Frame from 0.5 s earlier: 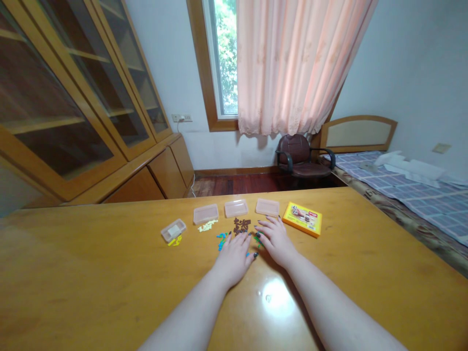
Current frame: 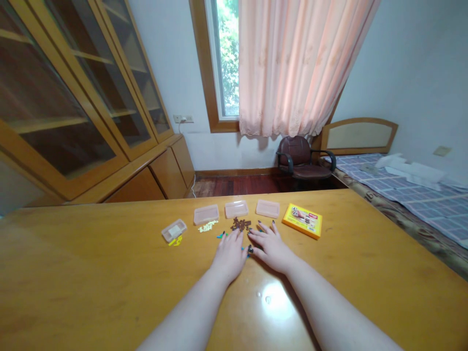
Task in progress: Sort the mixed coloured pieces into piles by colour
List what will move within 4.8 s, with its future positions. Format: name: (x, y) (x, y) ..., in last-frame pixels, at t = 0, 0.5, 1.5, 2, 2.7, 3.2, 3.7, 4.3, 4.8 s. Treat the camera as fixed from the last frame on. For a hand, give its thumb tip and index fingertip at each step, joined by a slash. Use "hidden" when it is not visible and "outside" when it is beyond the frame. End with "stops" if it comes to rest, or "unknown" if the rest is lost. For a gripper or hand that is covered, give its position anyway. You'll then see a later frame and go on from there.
small blue pieces: (221, 237) (221, 237) (221, 237) (221, 237) (221, 237) (244, 253) (239, 253) (244, 254) (267, 244)
left hand: (246, 247)/(244, 233) (246, 243)/(243, 229) (255, 249)/(252, 231) (262, 242)/(257, 226) (264, 233)/(257, 221) (240, 236)/(233, 229) (233, 245)/(219, 232) (232, 244)/(213, 234) (267, 248)/(256, 229)
right hand: (251, 248)/(247, 235) (252, 246)/(248, 233) (261, 230)/(257, 229) (263, 229)/(259, 230) (263, 228)/(259, 231) (263, 227)/(260, 232) (261, 228)/(257, 225) (259, 230)/(253, 227) (272, 218)/(259, 220)

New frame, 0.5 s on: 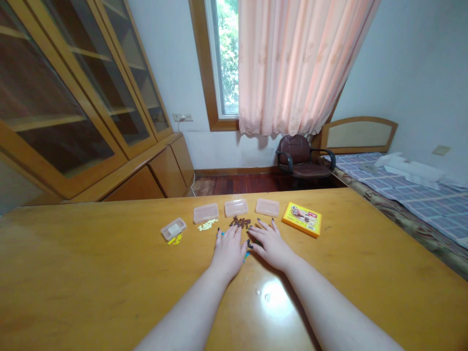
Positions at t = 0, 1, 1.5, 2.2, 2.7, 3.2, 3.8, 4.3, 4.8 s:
small blue pieces: (221, 242) (221, 242) (221, 242) (221, 242) (250, 256) (243, 254) (247, 254) (271, 244) (267, 246)
left hand: (246, 242)/(243, 228) (255, 248)/(252, 230) (262, 241)/(257, 225) (264, 232)/(257, 220) (240, 235)/(233, 228) (233, 244)/(219, 231) (232, 243)/(213, 233) (267, 247)/(256, 228) (268, 239)/(267, 227)
right hand: (252, 245)/(248, 232) (261, 229)/(257, 228) (263, 228)/(259, 229) (263, 227)/(259, 230) (263, 226)/(260, 231) (261, 228)/(257, 224) (259, 229)/(253, 226) (272, 218)/(259, 219) (270, 220)/(266, 225)

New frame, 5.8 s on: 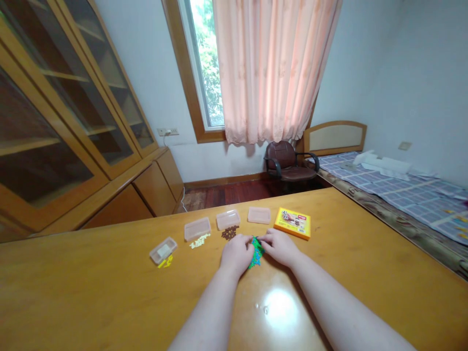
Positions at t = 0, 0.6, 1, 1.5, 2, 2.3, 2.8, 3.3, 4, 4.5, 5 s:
right hand: (262, 242)/(258, 240) (263, 240)/(258, 236) (264, 237)/(262, 240) (256, 243)/(252, 231) (259, 237)/(255, 235) (259, 238)/(259, 243) (257, 242)/(255, 236) (259, 240)/(256, 235) (267, 229)/(264, 238) (263, 232)/(266, 245) (262, 233)/(261, 242)

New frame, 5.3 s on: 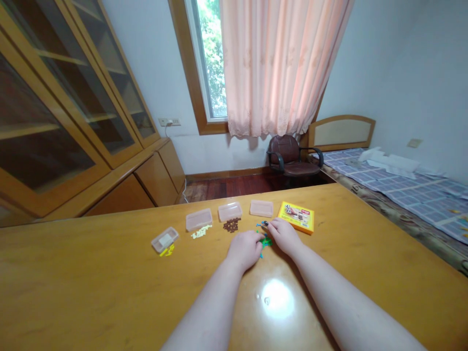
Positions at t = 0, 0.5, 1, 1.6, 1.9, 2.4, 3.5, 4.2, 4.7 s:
small green pieces: (265, 243) (265, 242) (263, 242) (265, 241) (263, 243) (261, 245) (258, 247) (254, 254) (271, 244)
left hand: (259, 242)/(265, 239) (257, 241)/(262, 238) (255, 237)/(259, 238) (256, 240)/(261, 239) (253, 237)/(257, 235) (251, 235)/(256, 234) (246, 231)/(249, 229) (243, 227)/(248, 223) (246, 230)/(252, 227)
right hand: (266, 223)/(267, 234) (266, 225)/(269, 237) (264, 226)/(266, 236) (263, 228)/(264, 239) (263, 230)/(266, 242) (260, 232)/(258, 235) (261, 232)/(258, 235) (250, 266)/(251, 237) (275, 234)/(275, 226)

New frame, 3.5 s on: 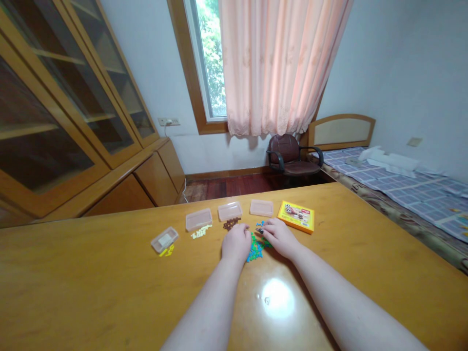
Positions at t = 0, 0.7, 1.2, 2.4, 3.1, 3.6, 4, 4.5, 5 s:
small green pieces: (257, 247) (254, 253) (271, 244) (270, 247) (273, 246) (271, 248) (272, 248) (270, 250) (275, 242)
small blue pieces: (254, 253) (251, 255) (258, 252) (258, 252) (264, 253) (260, 224) stops
left hand: (246, 231)/(249, 229) (243, 227)/(248, 223) (246, 230)/(252, 227) (254, 238)/(260, 228) (261, 244)/(267, 248) (258, 243)/(265, 232) (257, 241)/(265, 237) (256, 240)/(259, 227) (255, 239)/(262, 231)
right hand: (260, 231)/(258, 234) (250, 266)/(251, 237) (275, 234)/(275, 226) (277, 246)/(269, 245) (277, 240)/(277, 245) (277, 248)/(271, 248) (275, 239)/(268, 233) (270, 238)/(265, 229) (273, 253)/(277, 257)

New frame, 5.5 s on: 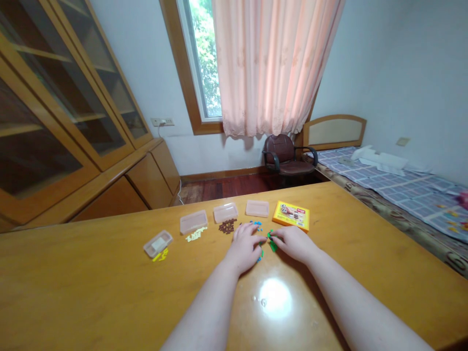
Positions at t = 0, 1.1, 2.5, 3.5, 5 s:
small green pieces: (272, 241) (278, 234) (281, 235) hidden hidden
left hand: (258, 247)/(267, 241) (245, 233)/(252, 227) (243, 230)/(249, 223) (243, 229)/(251, 225) (248, 238)/(254, 238)
right hand: (272, 238)/(271, 239) (265, 256)/(279, 263) (261, 246)/(273, 258) (263, 240)/(262, 244) (265, 248)/(258, 238)

